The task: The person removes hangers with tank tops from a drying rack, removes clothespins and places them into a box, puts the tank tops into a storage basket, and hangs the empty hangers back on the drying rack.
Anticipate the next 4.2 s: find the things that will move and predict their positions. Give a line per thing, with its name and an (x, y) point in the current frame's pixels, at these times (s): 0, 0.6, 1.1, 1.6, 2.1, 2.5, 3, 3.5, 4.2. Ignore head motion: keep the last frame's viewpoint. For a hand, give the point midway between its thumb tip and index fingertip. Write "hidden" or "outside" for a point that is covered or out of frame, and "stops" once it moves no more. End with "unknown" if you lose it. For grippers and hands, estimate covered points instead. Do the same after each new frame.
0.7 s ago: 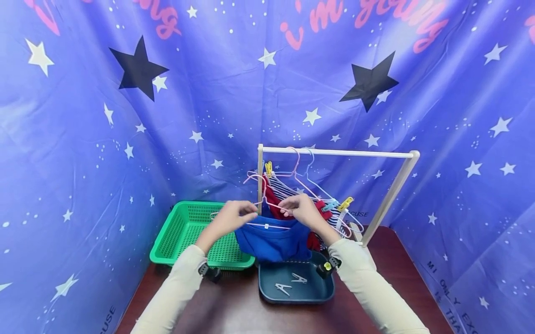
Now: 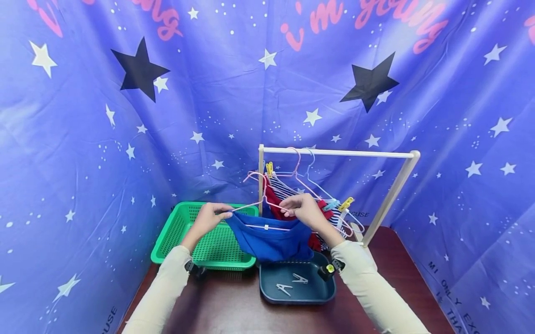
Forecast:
pink wire hanger: (266, 202) (269, 197) (276, 204) (278, 203) (286, 204) (292, 200) (282, 194) (274, 193) (269, 193)
left hand: (240, 213) (238, 205) (247, 206) (241, 204) (226, 201) (217, 206) (228, 211) (256, 215) (288, 218)
right hand: (291, 210) (292, 208) (283, 208) (285, 206) (292, 206) (298, 202) (288, 197) (279, 196) (274, 196)

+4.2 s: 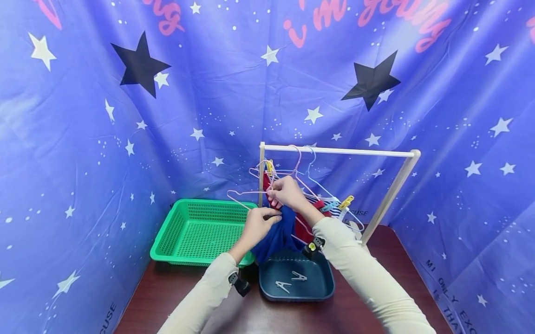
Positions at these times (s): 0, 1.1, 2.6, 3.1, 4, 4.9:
blue tank top: (276, 238) (284, 244) (275, 238) (274, 223) (274, 200) (268, 186)
pink wire hanger: (270, 191) (267, 179) (299, 194) (302, 211) stops
left hand: (288, 216) (296, 225) (279, 213) (282, 196) (282, 152) (269, 110)
right hand: (275, 194) (271, 181) (305, 196) (308, 213) stops

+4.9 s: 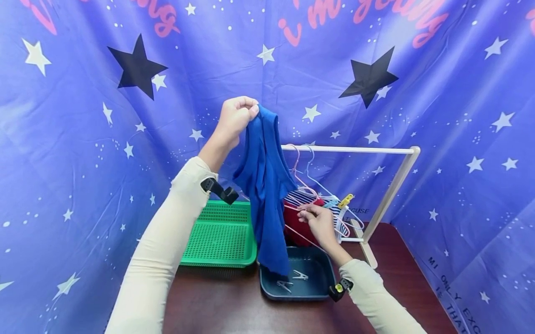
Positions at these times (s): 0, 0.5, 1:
blue tank top: (266, 186) (255, 186) hidden
left hand: (265, 109) (254, 112) unknown

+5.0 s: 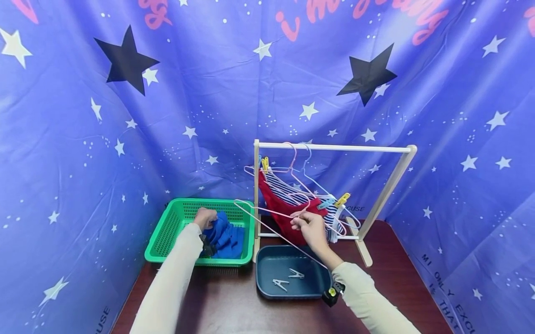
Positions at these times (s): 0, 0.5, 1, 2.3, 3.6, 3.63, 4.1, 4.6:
blue tank top: (224, 237) (225, 238) (220, 238) (220, 240) (210, 237) stops
pink wire hanger: (294, 216) (294, 217) (293, 218) (292, 219) (298, 201) (299, 201) (320, 180) (364, 151)
left hand: (220, 219) (225, 230) (227, 237) (228, 233) (258, 237) stops
right hand: (300, 220) (300, 222) (300, 223) (300, 225) (304, 205) (305, 204) (325, 182) (368, 153)

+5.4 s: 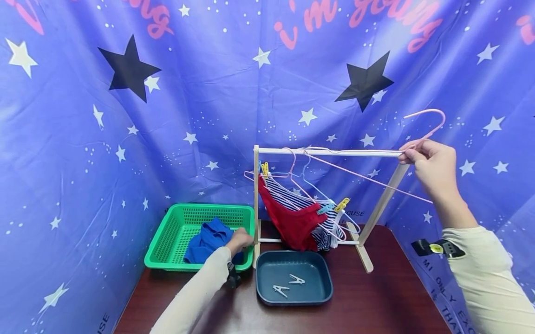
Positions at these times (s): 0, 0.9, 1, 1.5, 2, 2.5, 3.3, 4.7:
pink wire hanger: (405, 150) (403, 172) (401, 173) (395, 179) (391, 181) stops
right hand: (412, 149) (414, 174) (412, 174) (404, 178) (403, 183) (399, 184) (399, 182) (336, 165)

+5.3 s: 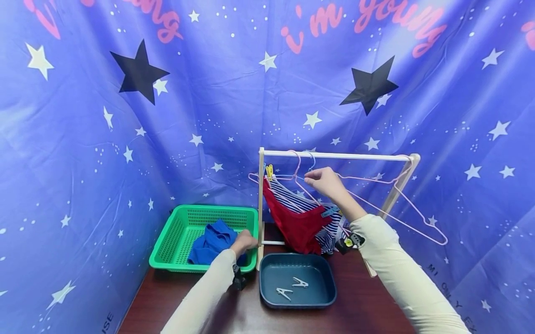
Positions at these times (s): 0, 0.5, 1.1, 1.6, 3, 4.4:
pink wire hanger: (296, 177) (296, 178) (296, 178) (296, 177) (316, 185) (344, 202)
red tank top: (298, 226) (298, 226) (297, 226) (298, 225) (305, 228) (313, 233)
right hand: (312, 178) (305, 185) (303, 187) (303, 186) (324, 191) (348, 210)

